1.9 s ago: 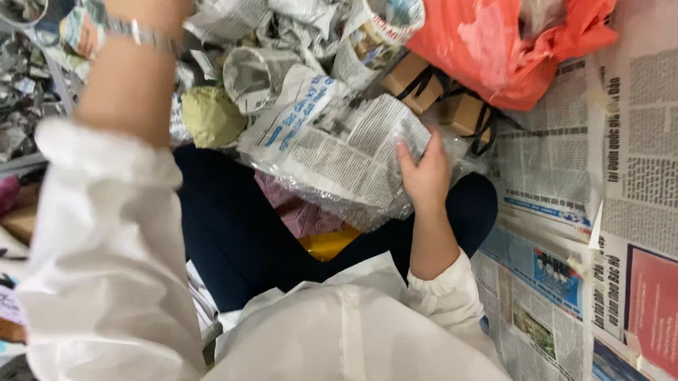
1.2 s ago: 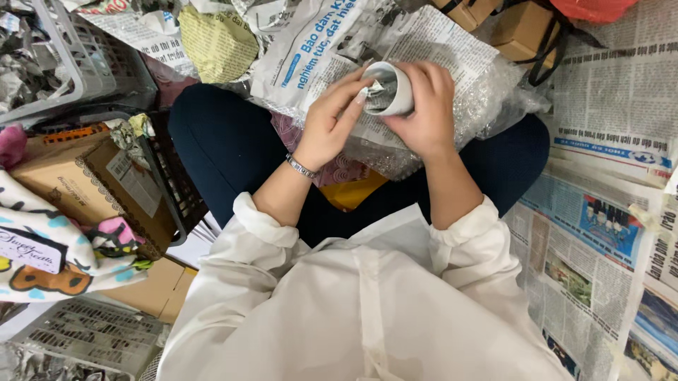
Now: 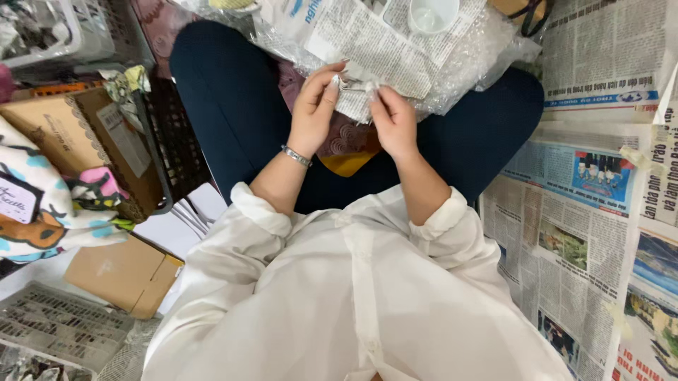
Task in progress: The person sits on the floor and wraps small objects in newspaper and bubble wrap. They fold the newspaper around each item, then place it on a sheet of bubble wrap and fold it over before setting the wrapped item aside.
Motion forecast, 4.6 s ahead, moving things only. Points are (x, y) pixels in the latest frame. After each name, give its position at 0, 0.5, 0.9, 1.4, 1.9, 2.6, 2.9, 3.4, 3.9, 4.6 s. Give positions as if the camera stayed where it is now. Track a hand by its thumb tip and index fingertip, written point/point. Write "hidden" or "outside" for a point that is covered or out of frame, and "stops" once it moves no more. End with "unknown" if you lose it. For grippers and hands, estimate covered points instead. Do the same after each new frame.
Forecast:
creased newspaper sheet: (356, 95) (366, 102) (365, 96) (344, 74) (340, 79) (355, 72) (359, 57) (357, 50) (368, 40) (374, 90)
left hand: (335, 83)/(342, 75) (375, 128)/(358, 61) (377, 128)/(350, 58) (308, 73)/(334, 72) (296, 66)/(316, 64) (311, 68)/(314, 53) (338, 88)/(336, 63) (321, 77)/(298, 52) (331, 88)/(328, 60) (367, 128)/(364, 95)
right hand: (370, 98)/(371, 84) (381, 86)/(371, 82) (392, 84)/(374, 80) (377, 88)/(361, 90) (389, 87)/(360, 92) (366, 105)/(369, 76) (392, 84)/(367, 68) (394, 93)/(376, 84) (396, 98)/(400, 66) (446, 92)/(417, 82)

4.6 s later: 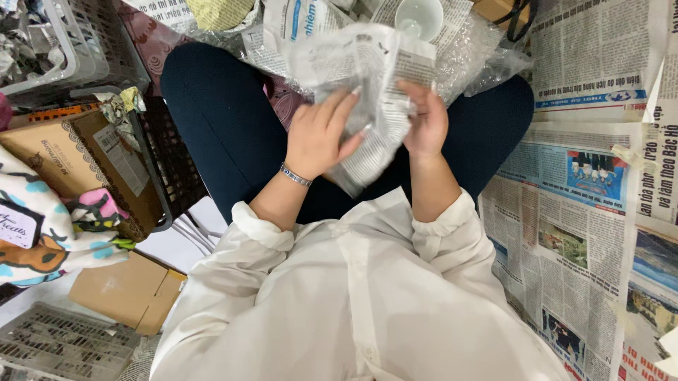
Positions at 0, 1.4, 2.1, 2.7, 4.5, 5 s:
small white cup: (420, 18) (444, 25) (372, 64) (370, 72) hidden hidden
creased newspaper sheet: (362, 95) (344, 89) (371, 32) (365, 42) (367, 69) (368, 70)
left hand: (357, 134)/(352, 101) (371, 106)/(363, 61) (358, 36)/outside (344, 103)/(367, 60) (348, 63)/(340, 61) (348, 63)/(341, 60)
right hand: (434, 93)/(405, 84) (442, 32)/(461, 21) (388, 83)/(387, 78) (383, 111)/(387, 78) (363, 93)/(361, 90) (360, 92)/(364, 93)

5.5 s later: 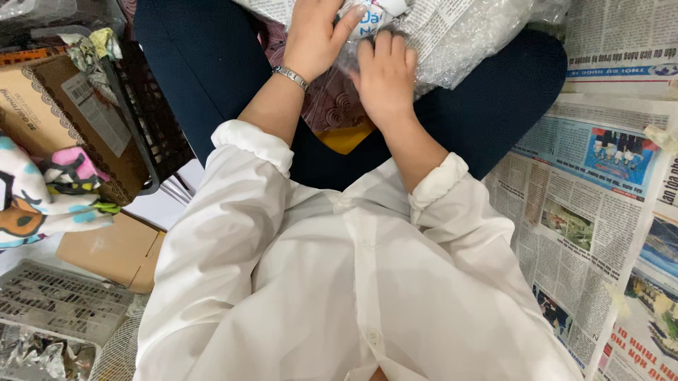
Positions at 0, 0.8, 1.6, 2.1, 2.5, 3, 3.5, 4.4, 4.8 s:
right hand: (348, 72)/(363, 49) (364, 62)/(362, 53) (358, 53)/(361, 48) (360, 52)/(361, 49) (360, 63)/(371, 57) (361, 54)/(369, 56) (382, 92)/(411, 49) (389, 58)/(402, 47) (398, 52)/(396, 45)

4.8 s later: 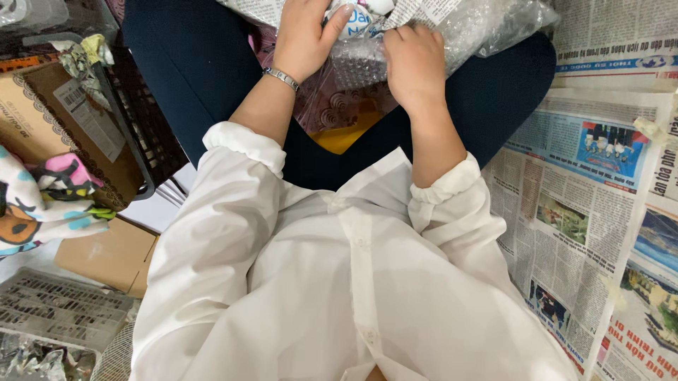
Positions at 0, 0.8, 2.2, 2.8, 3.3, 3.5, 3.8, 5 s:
small white cup: (378, 5) (373, 5) (377, 14) (383, 25) hidden hidden hidden hidden
creased newspaper sheet: (373, 21) (370, 25) (367, 32) (371, 42) (376, 23) (380, 15) outside (378, 23)
left hand: (347, 14)/outside (349, 16)/outside (360, 53)/(359, 0) (351, 32)/(361, 18) (349, 30)/(357, 4) (351, 27)/outside (374, 75)/(378, 10) (368, 72)/(368, 10)
right hand: (389, 51)/(387, 44) (357, 55)/(391, 5) (390, 51)/(407, 51) (394, 50)/(407, 46) (406, 51)/(415, 47) (409, 43)/(413, 42) (421, 25)/(423, 17) (378, 83)/(389, 32)

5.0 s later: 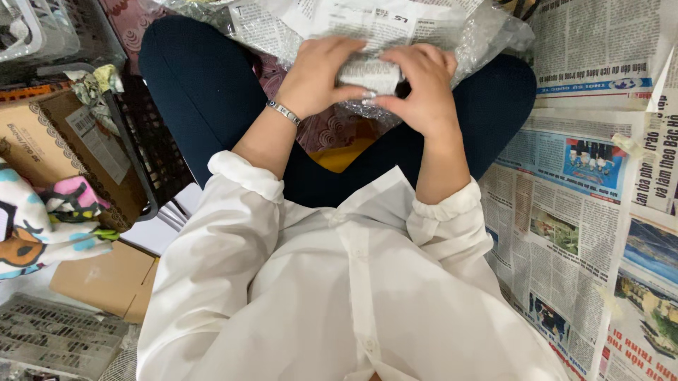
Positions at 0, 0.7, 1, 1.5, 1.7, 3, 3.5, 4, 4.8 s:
creased newspaper sheet: (373, 51) (368, 57) (370, 54) (370, 49) (377, 41) (386, 35) (383, 38) (373, 78) (342, 102)
left hand: (365, 94)/(364, 40) (345, 68)/(348, 36) (347, 69)/(340, 31) (344, 57)/(331, 15) (373, 96)/(364, 40) (368, 70)/(385, 2) (367, 54)/(389, 5) (365, 67)/(381, 54) (361, 139)/(349, 83)
right hand: (375, 104)/(384, 59) (373, 113)/(383, 65) (376, 105)/(389, 60) (386, 91)/(396, 48) (390, 86)/(399, 39) (397, 49)/(403, 5) (398, 33)/(412, 3) (396, 55)/(397, 49) (355, 117)/(359, 97)

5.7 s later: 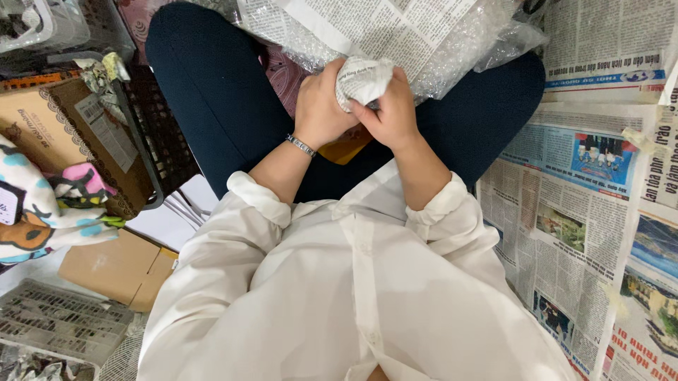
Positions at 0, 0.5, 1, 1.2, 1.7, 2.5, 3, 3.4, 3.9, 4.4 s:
creased newspaper sheet: (362, 83) (361, 79) (369, 74) (360, 79) (358, 85) (357, 92) (356, 95) (359, 86) (352, 92) (359, 86)
left hand: (360, 104)/(343, 59) (367, 101)/(346, 56) (350, 88)/(344, 54) (351, 86)/(348, 56) (361, 94)/(351, 64) (368, 107)/(359, 69) (362, 101)/(367, 73) (370, 101)/(358, 66) (368, 104)/(356, 74) (369, 107)/(355, 57)
right hand: (349, 106)/(352, 83) (350, 100)/(355, 81) (344, 97)/(367, 86) (347, 89)/(373, 75) (345, 102)/(358, 95) (349, 98)/(366, 109) (351, 99)/(374, 111) (361, 93)/(373, 82) (353, 89)/(351, 59) (364, 83)/(371, 47)

